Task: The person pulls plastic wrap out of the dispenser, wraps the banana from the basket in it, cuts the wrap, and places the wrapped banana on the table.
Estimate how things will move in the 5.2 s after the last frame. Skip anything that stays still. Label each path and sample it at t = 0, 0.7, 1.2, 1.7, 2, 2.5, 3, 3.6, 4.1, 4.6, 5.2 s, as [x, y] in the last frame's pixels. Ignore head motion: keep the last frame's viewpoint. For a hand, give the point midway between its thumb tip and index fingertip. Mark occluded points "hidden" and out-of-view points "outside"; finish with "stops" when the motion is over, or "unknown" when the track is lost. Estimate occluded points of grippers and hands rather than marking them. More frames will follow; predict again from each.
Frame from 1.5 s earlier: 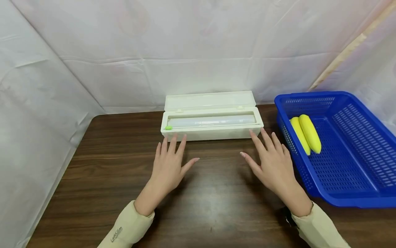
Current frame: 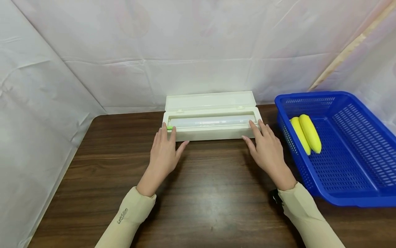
left hand: [179, 135] [174, 133] [171, 125] [172, 126] [172, 126] [171, 125] [172, 125] [172, 125] [171, 123] [170, 121] [169, 120]
right hand: [247, 129] [249, 126] [250, 121] [252, 121] [253, 122] [254, 120] [255, 117] [256, 115] [257, 115] [255, 114] [250, 115]

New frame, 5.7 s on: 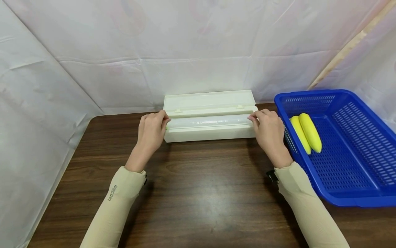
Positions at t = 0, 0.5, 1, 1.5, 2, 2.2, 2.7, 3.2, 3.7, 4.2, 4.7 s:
left hand: [167, 120] [168, 120] [167, 119] [165, 118] [164, 117] [163, 115] [162, 114] [161, 113] [160, 111] [158, 110] [155, 108]
right hand: [251, 116] [253, 114] [254, 113] [255, 112] [258, 110] [259, 110] [261, 109] [264, 108] [265, 106] [268, 104] [271, 102]

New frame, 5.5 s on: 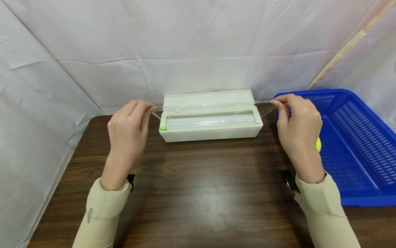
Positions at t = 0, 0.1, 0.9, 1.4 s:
left hand: [151, 105] [150, 105] [145, 102] [141, 100]
right hand: [276, 98] [277, 97] [284, 93] [290, 90]

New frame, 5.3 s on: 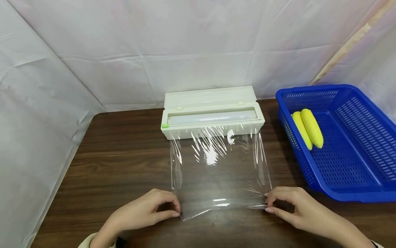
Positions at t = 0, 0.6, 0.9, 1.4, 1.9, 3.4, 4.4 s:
left hand: [178, 218] [181, 215] [183, 199] [177, 221] [174, 162] [155, 119] [163, 123]
right hand: [268, 213] [265, 221] [268, 220] [269, 224] [270, 215] [339, 120] [324, 123]

